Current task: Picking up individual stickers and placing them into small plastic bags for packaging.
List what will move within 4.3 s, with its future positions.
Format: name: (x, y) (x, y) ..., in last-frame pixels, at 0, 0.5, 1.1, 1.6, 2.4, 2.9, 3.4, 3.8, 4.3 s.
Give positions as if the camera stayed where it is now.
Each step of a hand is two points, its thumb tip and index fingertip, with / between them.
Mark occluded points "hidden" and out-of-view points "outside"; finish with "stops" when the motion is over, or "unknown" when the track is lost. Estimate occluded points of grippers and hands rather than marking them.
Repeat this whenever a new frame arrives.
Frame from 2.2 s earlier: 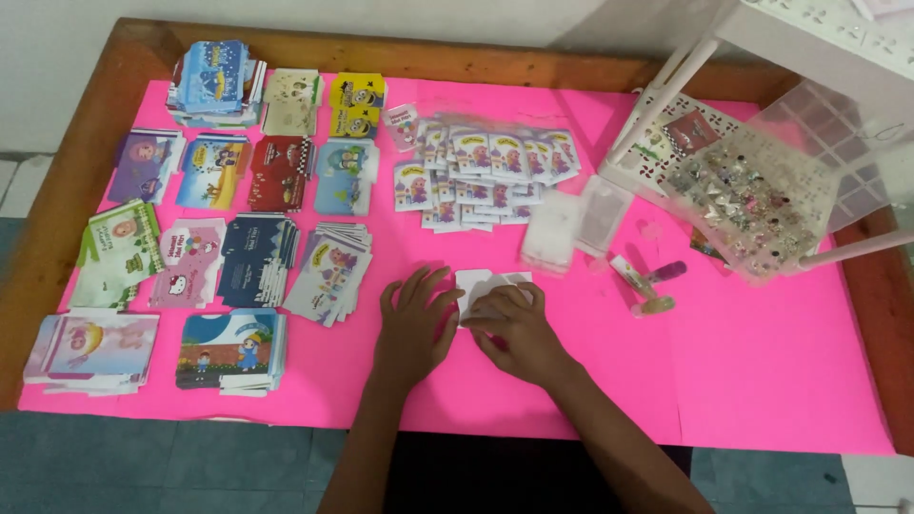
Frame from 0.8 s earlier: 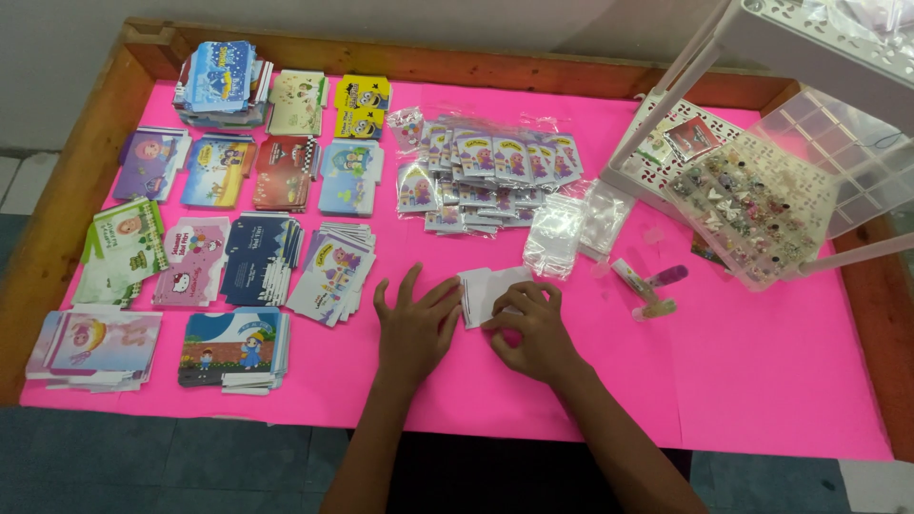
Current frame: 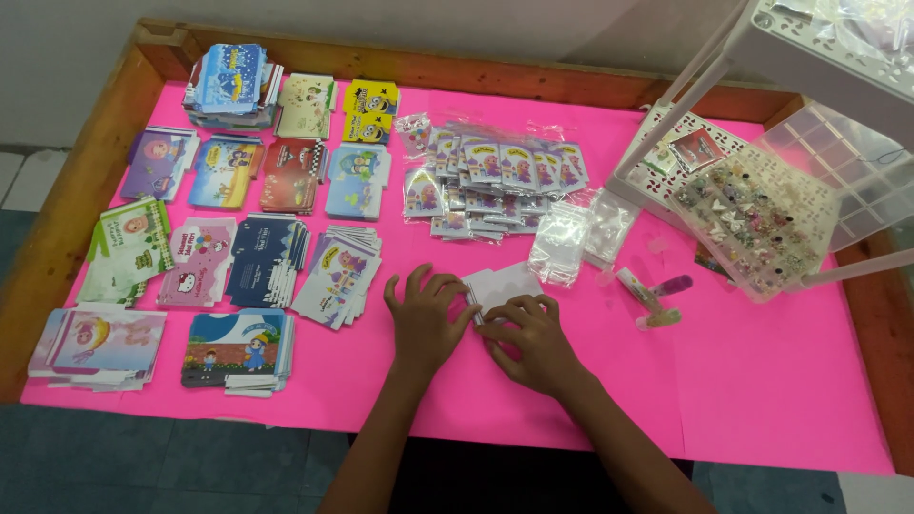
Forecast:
purple cartoon paper envelope: (501, 293) (501, 293) (490, 304) (487, 308) stops
left hand: (477, 306)/(466, 292) (468, 289)/(465, 287) (472, 329)/(472, 317) (477, 328)/(471, 316) (469, 327)/(465, 324) (471, 325)/(466, 319) (475, 326)/(471, 324) (476, 325)/(470, 323) (480, 316)/(477, 305)
right hand: (492, 343)/(481, 335) (490, 346)/(482, 341) (525, 305)/(523, 290) (511, 312)/(517, 285) (506, 326)/(502, 318) (493, 341)/(497, 324) (495, 340)/(496, 329) stops

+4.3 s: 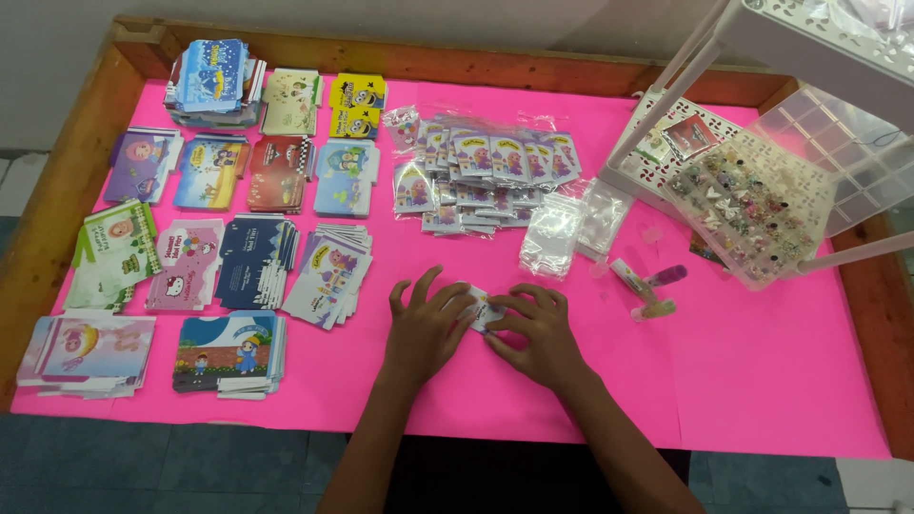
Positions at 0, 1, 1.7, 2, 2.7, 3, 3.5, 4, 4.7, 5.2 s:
glue stick with white base: (654, 310) (654, 310) (654, 310) (654, 310) (654, 310) (654, 310) (654, 310) (654, 310) (658, 311) (554, 301)
left hand: (472, 313)/(470, 302) (465, 316)/(475, 290) (464, 318)/(479, 302) (452, 309)/(457, 286) (461, 315)/(466, 290) (471, 326)/(473, 295) (475, 317)/(471, 285) (463, 301)/(464, 277) (458, 297)/(453, 294) (456, 296)/(451, 293)
right hand: (489, 337)/(488, 329) (488, 366)/(479, 328) (488, 374)/(475, 336) (487, 374)/(473, 335) (488, 376)/(475, 336) (492, 372)/(479, 326) (497, 364)/(490, 345) (521, 342)/(512, 317) (637, 315)/(666, 331) (540, 309)/(546, 285)

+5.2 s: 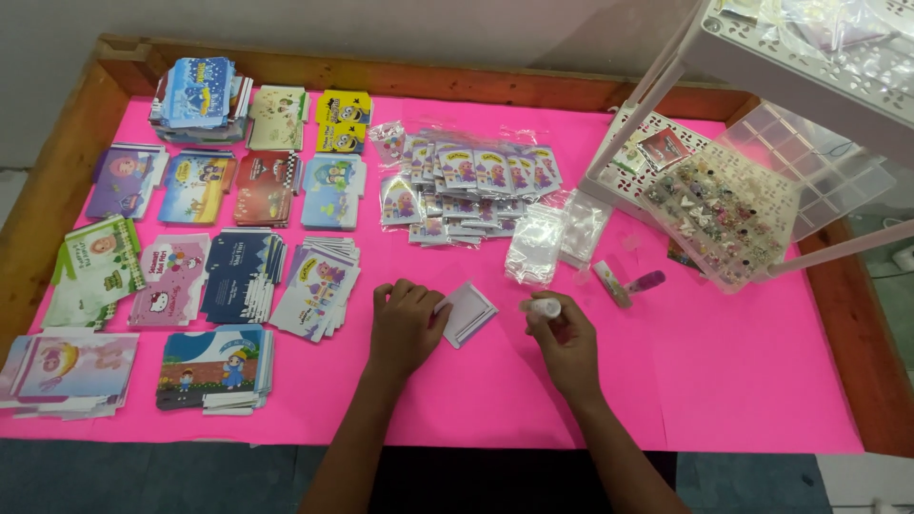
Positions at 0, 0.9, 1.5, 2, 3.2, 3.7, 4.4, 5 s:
glue stick with white base: (543, 308) (479, 323) (466, 338) (509, 325) (509, 313) (469, 346) (638, 317) (633, 321)
left hand: (446, 305)/(441, 302) (448, 305)/(442, 306) (450, 308)/(445, 305) (449, 311)/(449, 306) (447, 311)/(446, 308) (449, 312)/(447, 306) (444, 316)/(454, 306) (460, 326)/(456, 327)
right hand: (529, 316)/(535, 293) (465, 338)/(474, 320) (456, 354)/(458, 333) (503, 338)/(505, 322) (503, 324)/(510, 309) (463, 360)/(474, 341) (618, 326)/(642, 314) (610, 328)/(637, 314)

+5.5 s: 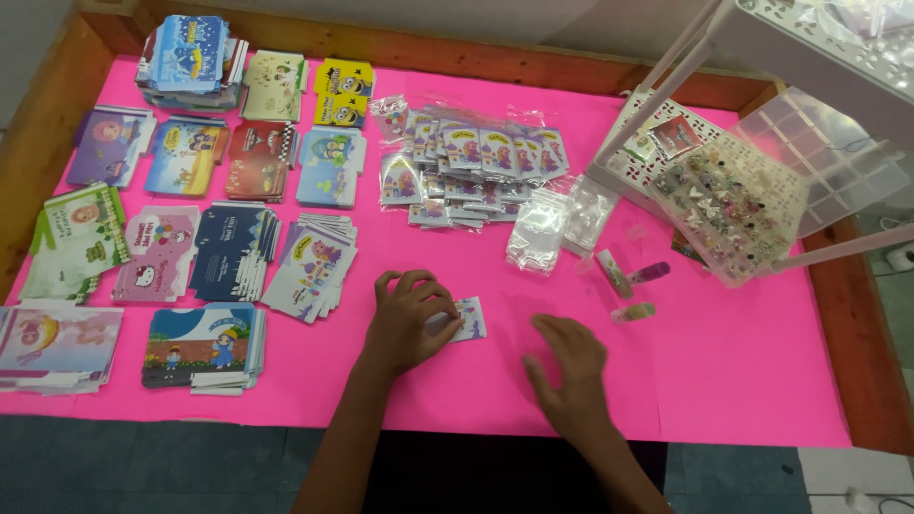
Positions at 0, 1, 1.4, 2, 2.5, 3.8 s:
purple cartoon paper envelope: (457, 320) (453, 318) (455, 321) (452, 320) (455, 319) (450, 302)
left hand: (459, 322)/(452, 320) (439, 335)/(434, 298) (448, 335)/(442, 296) (446, 332)/(448, 301) (433, 336)/(430, 307) (453, 310)/(449, 312)
right hand: (524, 361)/(534, 320) (449, 376)/(454, 311) (455, 372)/(463, 306) (469, 336)/(465, 301) (488, 333)/(469, 297) (467, 314)/(470, 319)

